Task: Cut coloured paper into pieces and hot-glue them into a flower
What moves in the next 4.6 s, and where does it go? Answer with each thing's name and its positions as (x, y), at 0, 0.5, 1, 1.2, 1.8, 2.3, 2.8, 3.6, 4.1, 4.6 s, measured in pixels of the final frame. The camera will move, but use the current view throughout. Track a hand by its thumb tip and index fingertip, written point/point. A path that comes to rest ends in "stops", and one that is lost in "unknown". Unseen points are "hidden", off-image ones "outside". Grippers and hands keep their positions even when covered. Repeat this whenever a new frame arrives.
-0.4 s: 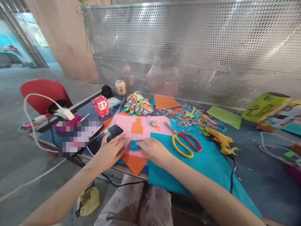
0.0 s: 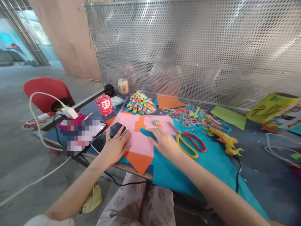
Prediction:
small teal paper piece: (148, 133) (138, 126) (141, 133) (142, 129) (143, 135) (143, 145) (146, 148) (146, 143) (146, 140) (146, 140)
small orange paper piece: (140, 125) (140, 125) (140, 125) (140, 125) (142, 124) (138, 133) (144, 135) (153, 141) (161, 146) (161, 146)
left hand: (127, 141)/(132, 133) (125, 139)/(134, 134) (128, 144)/(134, 135) (128, 142)/(132, 135) (129, 145)/(130, 134) (138, 151)/(133, 132) (138, 154)/(143, 139) (151, 136)/(160, 132) (148, 126)/(149, 128) (150, 113)/(160, 109)
right hand: (149, 136)/(145, 131) (136, 132)/(138, 126) (143, 139)/(142, 133) (142, 135)/(142, 129) (144, 136)/(142, 127) (142, 148)/(138, 132) (155, 132)/(151, 125) (179, 134)/(180, 129) (170, 137)/(159, 131) (171, 122)/(169, 115)

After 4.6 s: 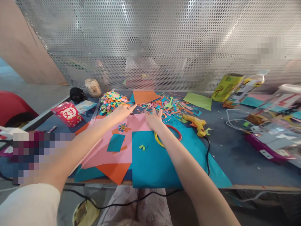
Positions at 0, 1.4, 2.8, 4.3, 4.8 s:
small pink paper scrap: hidden hidden (149, 114) (132, 119) (114, 133)
left hand: (125, 112)/(135, 106) (135, 115)/(138, 104) (134, 112)/(140, 108) (136, 123)/(134, 112) (121, 136)/(121, 137)
right hand: (148, 117)/(146, 110) (143, 132)/(140, 132) (153, 115)/(149, 116) (131, 115)/(136, 120) (135, 121)/(134, 116)

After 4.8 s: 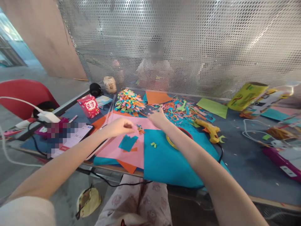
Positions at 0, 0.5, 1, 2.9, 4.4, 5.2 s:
small teal paper piece: (128, 143) (130, 134) (130, 134) (129, 133) (125, 135) (125, 135)
small pink paper scrap: (130, 127) (127, 141) stops
tiny green paper strips: (154, 144) (154, 144) (154, 144) (154, 144) hidden (152, 138)
left hand: (135, 131)/(134, 132) (125, 138)/(129, 135) (118, 141)/(129, 138) (126, 134)/(126, 124) (151, 143)/(156, 142) (151, 139)/(153, 133)
right hand: (147, 120)/(147, 115) (153, 112)/(153, 108) (164, 108)/(156, 106) (211, 137)/(208, 137) (161, 127)/(159, 128) (154, 137)/(154, 139)

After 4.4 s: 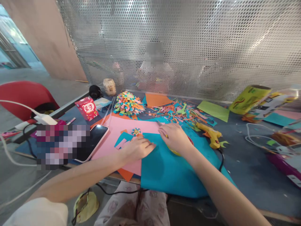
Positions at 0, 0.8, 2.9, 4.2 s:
lime green paper sheet: (214, 111) (214, 111) (212, 107) (169, 105)
left hand: (149, 147)/(154, 146) (149, 143)/(151, 137) (154, 113)/(154, 109) (153, 114)/(151, 111)
right hand: (160, 131)/(158, 132) (153, 141)/(152, 143) (210, 113)/(212, 110) (185, 105)/(185, 106)

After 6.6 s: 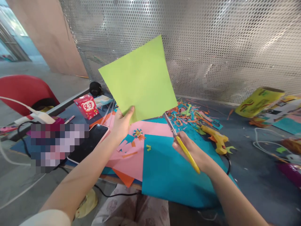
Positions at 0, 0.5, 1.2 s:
left hand: (135, 105)/(132, 99) (137, 106)/(132, 100) (141, 109)/(135, 102)

